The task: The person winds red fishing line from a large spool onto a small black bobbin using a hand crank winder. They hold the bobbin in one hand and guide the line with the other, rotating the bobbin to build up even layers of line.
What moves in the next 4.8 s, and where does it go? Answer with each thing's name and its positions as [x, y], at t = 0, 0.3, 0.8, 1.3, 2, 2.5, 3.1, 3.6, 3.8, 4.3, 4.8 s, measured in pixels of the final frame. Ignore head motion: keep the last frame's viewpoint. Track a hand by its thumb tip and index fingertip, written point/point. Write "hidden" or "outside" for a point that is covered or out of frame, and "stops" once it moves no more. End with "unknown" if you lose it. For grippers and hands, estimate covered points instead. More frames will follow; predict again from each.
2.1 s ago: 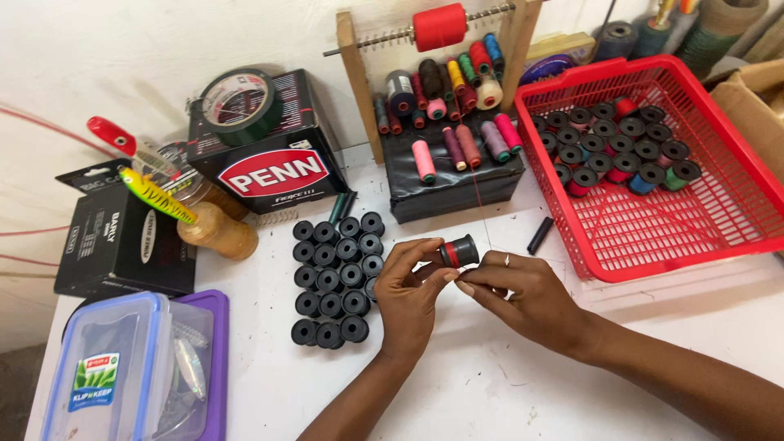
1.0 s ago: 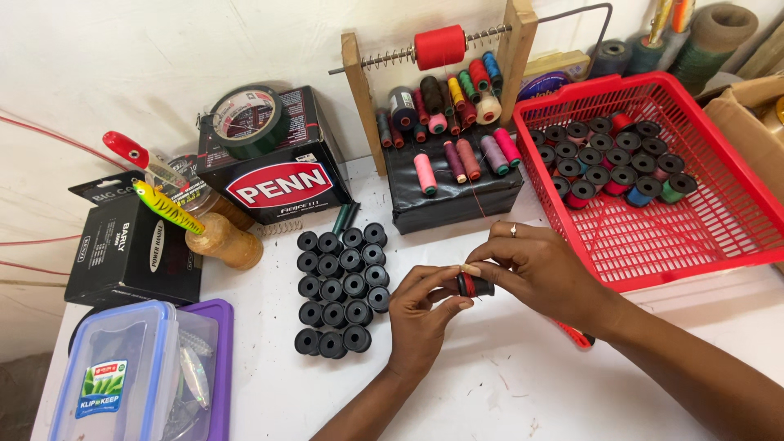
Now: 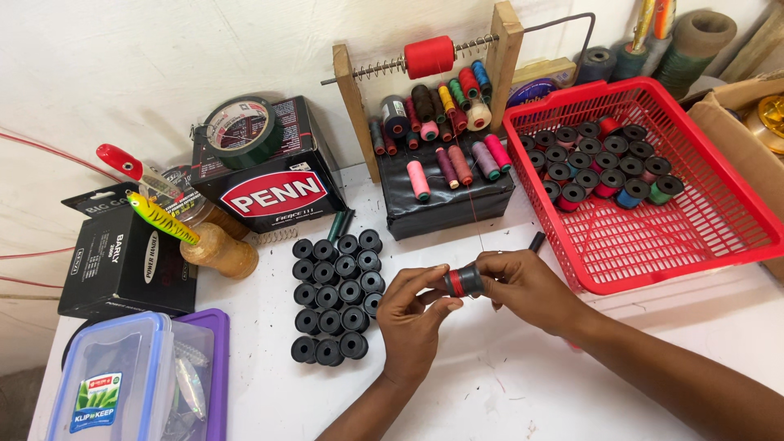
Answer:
small black bobbin with red line: [463, 282] [458, 277] [467, 282] [479, 296] [456, 277] [459, 280] [478, 299] [485, 304] [484, 305] [455, 277] [471, 291]
left hand: [460, 297]/[444, 268] [457, 293]/[440, 266] [468, 300]/[449, 270] [477, 314]/[461, 283] [454, 295]/[436, 268] [458, 297]/[440, 272] [480, 318]/[464, 286] [482, 323]/[467, 295] [481, 324]/[466, 293] [452, 294]/[436, 267] [472, 311]/[455, 280]
right hand: [473, 282]/[467, 295] [462, 308]/[449, 302] [482, 305]/[483, 301] [473, 268]/[470, 267] [463, 303]/[454, 304] [475, 317]/[474, 316] [481, 285]/[480, 283] [475, 274]/[471, 281] [472, 281]/[469, 290] [460, 312]/[455, 311] [485, 303]/[483, 298]

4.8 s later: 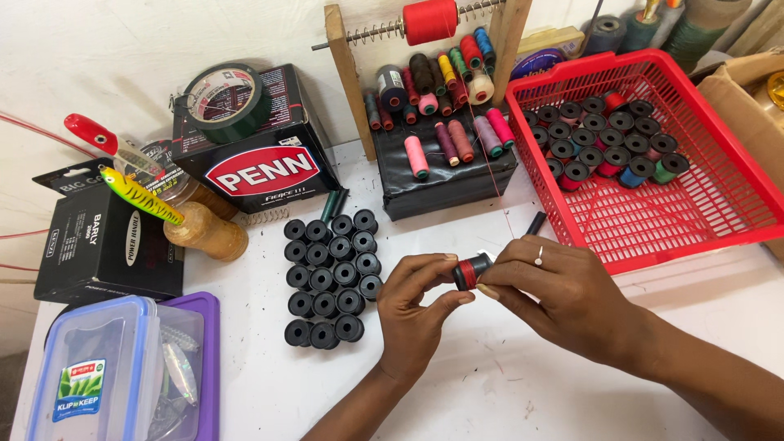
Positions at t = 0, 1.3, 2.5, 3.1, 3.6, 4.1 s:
small black bobbin with red line: [472, 272] [496, 301] [450, 257] [481, 287] [491, 292] [491, 295]
left hand: [472, 293]/[455, 261] [496, 324]/[483, 288] [448, 274]/[432, 245] [482, 301]/[469, 272] [488, 310]/[478, 279] [487, 314]/[473, 282]
right hand: [487, 284]/[485, 280] [506, 253]/[508, 249] [473, 294]/[474, 292] [489, 270]/[485, 265] [488, 268]/[482, 265] [480, 269]/[473, 280]

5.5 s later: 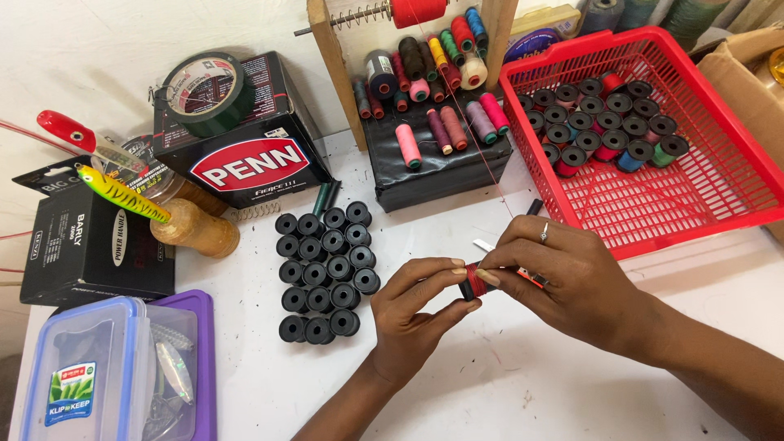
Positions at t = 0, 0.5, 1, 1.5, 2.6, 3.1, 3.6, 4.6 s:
small black bobbin with red line: [478, 281] [487, 287] [487, 291] [474, 280] [468, 271] [483, 282] [490, 289] [449, 253]
left hand: [478, 299]/[462, 272] [485, 306]/[473, 283] [483, 309]/[471, 291] [472, 300]/[456, 280] [469, 287]/[455, 263] [480, 298]/[468, 273] [487, 307]/[474, 283] [448, 275]/[431, 248]
right hand: [484, 273]/[480, 266] [487, 272]/[482, 271] [473, 261]/[473, 267] [466, 264]/[460, 275] [485, 274]/[485, 269] [485, 264]/[481, 258] [480, 256]/[479, 259] [467, 296]/[460, 295]

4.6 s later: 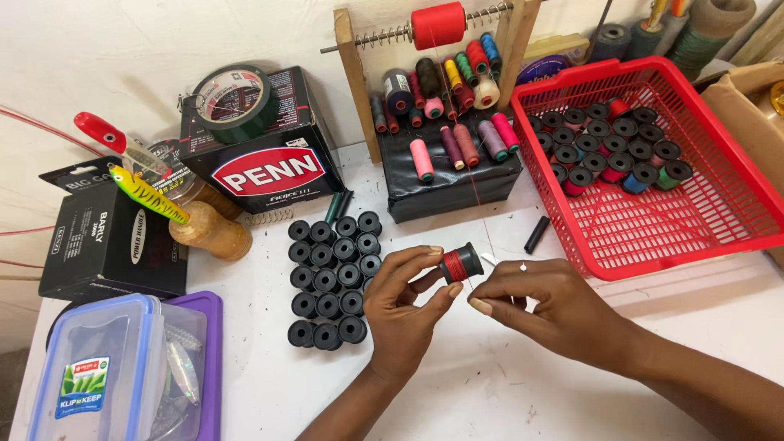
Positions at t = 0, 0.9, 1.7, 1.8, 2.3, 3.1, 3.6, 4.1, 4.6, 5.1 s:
small black bobbin with red line: [459, 263] [488, 287] [492, 296] [483, 289] [462, 266] [475, 271] [491, 285] [500, 291] stops
left hand: [458, 285]/[443, 258] [484, 303]/[472, 278] [487, 313]/[475, 288] [479, 308]/[464, 280] [458, 285]/[445, 258] [471, 290]/[460, 260] [488, 302]/[477, 272] [485, 307]/[491, 284] [500, 311]/[489, 290] [500, 312]/[491, 291]
right hand: [477, 306]/[469, 305] [498, 275]/[495, 271] [480, 271]/[475, 283] [482, 277]/[472, 283] [473, 297]/[458, 295] [498, 290]/[495, 290] [492, 262]/[496, 262] [492, 261]/[495, 265] [491, 265]/[495, 272] [490, 266]/[491, 273]

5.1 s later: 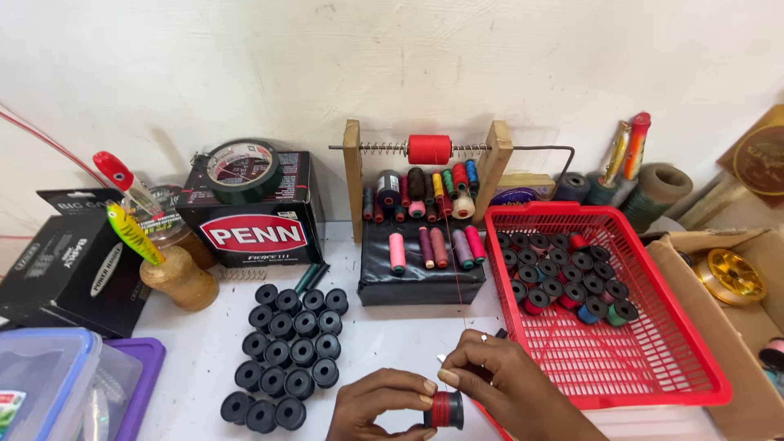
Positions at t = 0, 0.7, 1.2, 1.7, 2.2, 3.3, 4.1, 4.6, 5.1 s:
small black bobbin with red line: [443, 409] [445, 408] [424, 373] [423, 374] [435, 386] [442, 412] [446, 424] [438, 408] [425, 365]
left hand: [441, 426]/[435, 402] [438, 423]/[430, 406] [420, 394]/[408, 372] [420, 396]/[409, 371] [430, 404]/[423, 380] [434, 429]/[427, 405] outside/[432, 419] [433, 427]/[424, 404] [423, 382]/[413, 359]
right hand: [441, 374]/[442, 381] [442, 373]/[438, 386] [432, 396]/[437, 413] [431, 415]/[426, 420] [449, 411]/[448, 412] [439, 383]/[433, 392] [446, 367]/[443, 371] [439, 370]/[435, 377] [431, 390]/[426, 397]

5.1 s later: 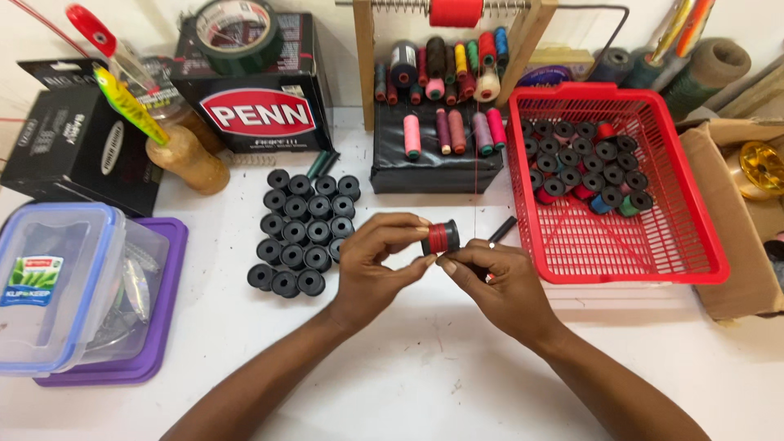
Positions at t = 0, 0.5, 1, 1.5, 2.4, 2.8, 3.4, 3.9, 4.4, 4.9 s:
small black bobbin with red line: [440, 238] [439, 241] [439, 244] [450, 261] [457, 272] [457, 276] [452, 262] [446, 252] [447, 250] [452, 258]
left hand: [437, 253]/[428, 232] [434, 256]/[427, 233] [434, 259]/[430, 232] [442, 277]/[443, 251] [449, 289]/[450, 269] [449, 291]/[449, 271] [443, 279]/[438, 254] [439, 269]/[431, 241] [441, 271]/[431, 241] [446, 276]/[443, 250]
right hand: [442, 262]/[438, 268] [457, 272]/[449, 271] [462, 269]/[452, 268] [464, 253]/[459, 254] [472, 239]/[464, 242] [462, 247]/[454, 250] [455, 253]/[446, 256] [459, 264]/[448, 263] [460, 286]/[448, 279] [470, 283]/[460, 282]

